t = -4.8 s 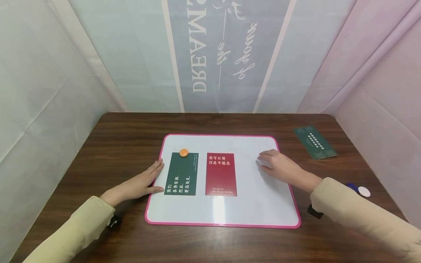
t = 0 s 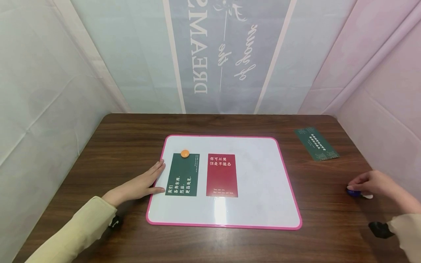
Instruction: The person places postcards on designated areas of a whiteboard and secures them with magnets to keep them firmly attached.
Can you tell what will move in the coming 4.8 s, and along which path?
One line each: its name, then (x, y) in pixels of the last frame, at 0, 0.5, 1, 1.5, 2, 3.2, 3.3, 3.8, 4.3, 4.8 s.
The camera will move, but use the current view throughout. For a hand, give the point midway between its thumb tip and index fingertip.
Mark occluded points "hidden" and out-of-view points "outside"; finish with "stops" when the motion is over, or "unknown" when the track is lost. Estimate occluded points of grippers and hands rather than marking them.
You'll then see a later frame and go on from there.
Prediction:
blue round magnet: (354, 193) (346, 191) (339, 189) (329, 184) (318, 180) (295, 170) (293, 170) (283, 164) (277, 161) (272, 159)
right hand: (356, 189) (353, 190) (344, 189) (334, 183) (323, 178) (301, 166) (299, 165) (290, 161) (284, 157) (278, 156)

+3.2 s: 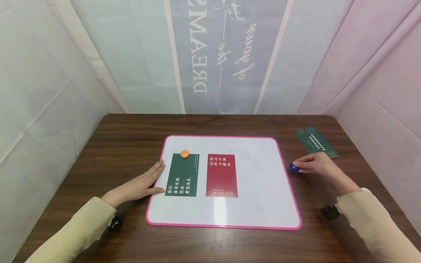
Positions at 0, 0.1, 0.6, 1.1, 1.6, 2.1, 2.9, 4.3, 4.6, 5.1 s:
blue round magnet: (294, 168) (292, 167) (282, 162) (276, 159) (271, 157) (264, 156) (253, 154) (235, 149) (231, 150) (226, 151)
right hand: (300, 164) (298, 164) (289, 159) (283, 156) (278, 154) (270, 153) (258, 151) (239, 147) (235, 147) (230, 148)

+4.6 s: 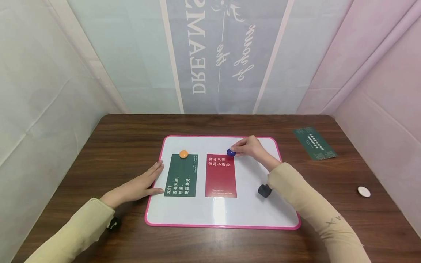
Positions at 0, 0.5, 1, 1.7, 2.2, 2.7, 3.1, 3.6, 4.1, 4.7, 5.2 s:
blue round magnet: (231, 152) (226, 153) (222, 154) stops
right hand: (235, 149) (229, 151) (226, 151) (224, 152) (225, 151) (230, 153) (243, 153) (261, 150) (273, 146) (285, 142) (295, 139)

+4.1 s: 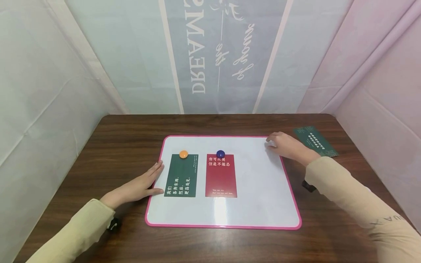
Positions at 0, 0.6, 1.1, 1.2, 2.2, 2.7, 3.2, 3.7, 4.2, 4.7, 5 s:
green postcard with centered text and patterned corners: (316, 142) (316, 142) (316, 142) (316, 142) (316, 142) (314, 146) (309, 160) (311, 157) (308, 151) (312, 146) (313, 147)
right hand: (273, 145) (285, 142) (296, 139) (298, 139) (315, 136) (322, 138) (325, 150) (328, 149) (327, 146) (329, 144) (332, 143)

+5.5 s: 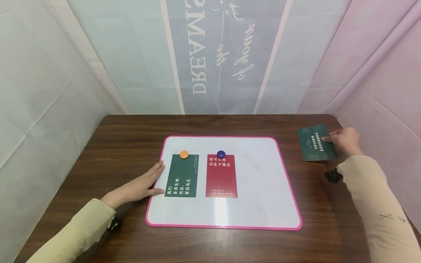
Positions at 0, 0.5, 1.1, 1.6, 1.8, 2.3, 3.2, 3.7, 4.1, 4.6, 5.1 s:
green postcard with centered text and patterned corners: (317, 142) (312, 141) (307, 138) (299, 140) (296, 141) (290, 149) (278, 158) (273, 164) (269, 168) (265, 172) (264, 174)
right hand: (333, 137) (329, 135) (323, 131) (314, 135) (311, 136) (304, 144) (293, 155) (287, 160) (283, 164) (279, 169) (278, 172)

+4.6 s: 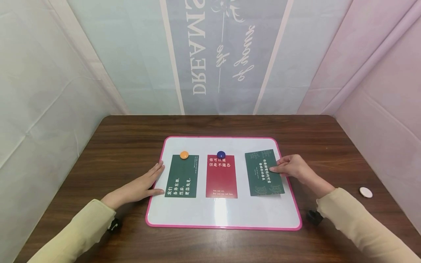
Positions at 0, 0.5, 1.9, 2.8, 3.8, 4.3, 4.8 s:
right hand: (278, 169) (277, 173) (278, 169) (303, 164) (328, 162) (341, 164) (351, 171)

